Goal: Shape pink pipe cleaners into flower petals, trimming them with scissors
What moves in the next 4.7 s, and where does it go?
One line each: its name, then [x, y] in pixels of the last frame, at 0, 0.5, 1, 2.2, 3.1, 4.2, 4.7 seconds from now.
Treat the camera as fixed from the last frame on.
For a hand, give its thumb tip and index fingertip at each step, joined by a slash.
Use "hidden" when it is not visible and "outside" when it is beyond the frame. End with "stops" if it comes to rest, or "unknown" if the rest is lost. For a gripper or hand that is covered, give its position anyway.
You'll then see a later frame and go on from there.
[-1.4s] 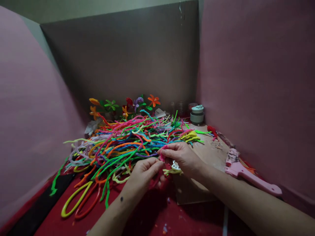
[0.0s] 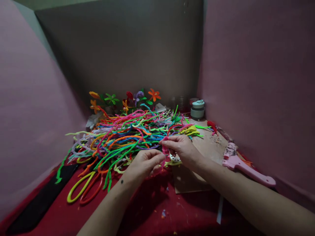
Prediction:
pink pipe cleaner: [165, 151] [168, 147] [168, 142] [168, 142] [160, 130] hidden hidden
left hand: [166, 154]/[164, 163] [165, 156]/[165, 164] [165, 157]/[163, 160] [161, 157]/[159, 160] [159, 141]/[158, 148] [167, 137]/[170, 139] [128, 136]/[128, 126]
right hand: [162, 142]/[166, 150] [162, 145]/[163, 147] [167, 136]/[168, 137] [168, 135]/[169, 137] [168, 138]/[168, 146] [173, 133]/[181, 149] [149, 106]/[149, 114]

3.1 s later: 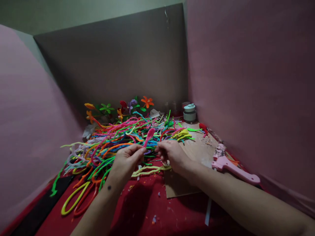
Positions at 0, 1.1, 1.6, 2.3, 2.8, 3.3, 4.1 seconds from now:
pink pipe cleaner: hidden hidden hidden [119, 116] [119, 38] [131, 127] [139, 149]
left hand: [148, 148]/[147, 155] [158, 143]/[161, 144] [122, 144]/[122, 135] [117, 145]/[110, 132] [118, 145]/[116, 134] [125, 154]/[118, 139] [114, 144]/[117, 138]
right hand: [158, 145]/[157, 152] [160, 139]/[168, 154] [136, 115]/[137, 123] [122, 116]/[118, 117] [113, 51]/[111, 49] [134, 124]/[132, 122] [156, 130]/[159, 130]

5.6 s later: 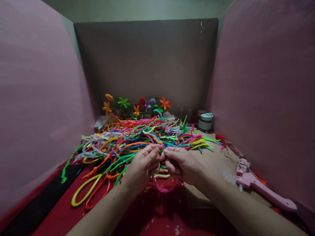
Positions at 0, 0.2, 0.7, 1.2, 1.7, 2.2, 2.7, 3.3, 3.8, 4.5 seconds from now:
pink pipe cleaner: [165, 190] [165, 192] [153, 163] [151, 173] [161, 152] [169, 139] [168, 144] [166, 143] [165, 142] [164, 141]
left hand: [159, 149]/[163, 149] [162, 151]/[165, 152] [145, 139]/[145, 143] [143, 139]/[144, 145] [153, 123]/[155, 131] [176, 146]/[176, 146] [174, 146]/[173, 146] [172, 143]/[170, 144] stops
right hand: [165, 151]/[164, 158] [161, 156]/[162, 164] [165, 173]/[156, 174] [157, 167]/[156, 176] [164, 156]/[167, 169] [177, 148]/[178, 160] [176, 155]/[174, 158] [176, 156]/[171, 159] [176, 156]/[173, 158] [174, 157]/[173, 157]

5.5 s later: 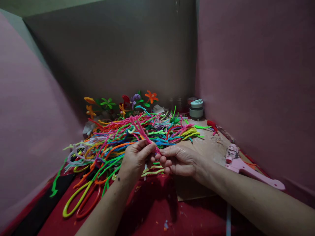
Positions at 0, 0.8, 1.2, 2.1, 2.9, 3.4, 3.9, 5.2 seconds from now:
pink pipe cleaner: [147, 139] [147, 140] [151, 142] [154, 143] [158, 148] [159, 151] [160, 155] [152, 162]
left hand: [156, 145]/[155, 150] [157, 145]/[153, 152] [159, 146]/[154, 151] [159, 145]/[156, 153] [157, 151]/[160, 153] [158, 155]/[160, 159] [157, 154]/[161, 157] [155, 159]/[151, 165]
right hand: [160, 155]/[158, 154] [157, 155]/[163, 162] [158, 157]/[160, 161] [160, 155]/[164, 158] [160, 158]/[166, 161] [159, 159]/[163, 159] [161, 158]/[164, 159] [161, 160]/[158, 166]

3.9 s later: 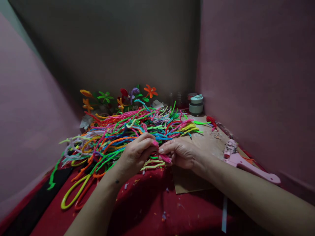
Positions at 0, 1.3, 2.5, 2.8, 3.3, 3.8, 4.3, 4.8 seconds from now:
pink pipe cleaner: [159, 149] [150, 155] [157, 141] [157, 141] [158, 143] [157, 150] [157, 148] [158, 146]
left hand: [156, 148]/[159, 151] [154, 153]/[150, 158] [156, 143]/[153, 149] [155, 145]/[156, 147] [155, 146]/[156, 151] [156, 147]/[153, 153] [157, 145]/[153, 153] [159, 145]/[157, 148]
right hand: [160, 152]/[163, 153] [160, 153]/[157, 160] [157, 149]/[158, 152] [157, 145]/[160, 149] [158, 146]/[157, 150] [157, 153]/[164, 161] [157, 152]/[162, 158] [157, 149]/[162, 157]

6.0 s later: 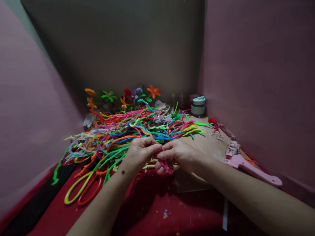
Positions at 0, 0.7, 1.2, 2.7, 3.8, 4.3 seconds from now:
pink pipe cleaner: [164, 164] [169, 139] [170, 140] [171, 141] [164, 142] [164, 144]
left hand: [163, 146]/[160, 151] [171, 150]/[168, 152] [168, 146]/[167, 149] [166, 150]/[171, 149] [162, 151]/[164, 153] [162, 156]/[167, 155]
right hand: [158, 158]/[157, 161] [166, 135]/[166, 137] [168, 133]/[169, 134] [168, 135]/[171, 135] [165, 147]/[168, 154] [165, 150]/[168, 155]

